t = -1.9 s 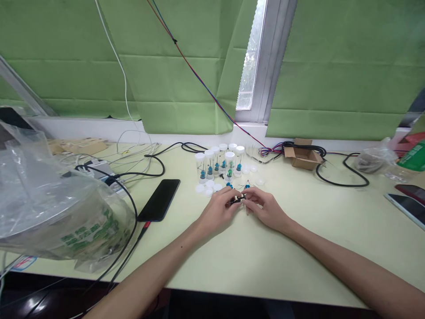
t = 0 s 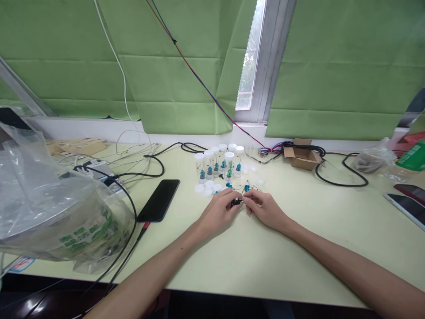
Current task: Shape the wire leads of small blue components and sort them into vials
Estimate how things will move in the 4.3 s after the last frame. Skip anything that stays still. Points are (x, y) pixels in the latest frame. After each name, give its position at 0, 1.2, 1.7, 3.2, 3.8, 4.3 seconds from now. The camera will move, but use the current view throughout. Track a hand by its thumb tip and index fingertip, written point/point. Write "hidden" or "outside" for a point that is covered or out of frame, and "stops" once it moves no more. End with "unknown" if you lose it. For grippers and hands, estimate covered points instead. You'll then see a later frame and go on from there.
right hand: (244, 198)/(243, 203) (243, 199)/(244, 204) (244, 201)/(239, 196) (243, 199)/(242, 204) (243, 202)/(241, 199) (242, 199)/(243, 206)

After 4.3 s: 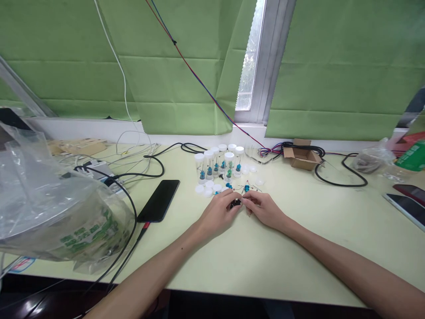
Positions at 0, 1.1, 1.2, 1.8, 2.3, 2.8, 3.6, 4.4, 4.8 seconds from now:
right hand: (242, 199)/(243, 206) (243, 201)/(239, 198) (243, 202)/(240, 198) (243, 199)/(243, 206) (243, 201)/(241, 199) (243, 200)/(240, 201) (242, 199)/(243, 206) stops

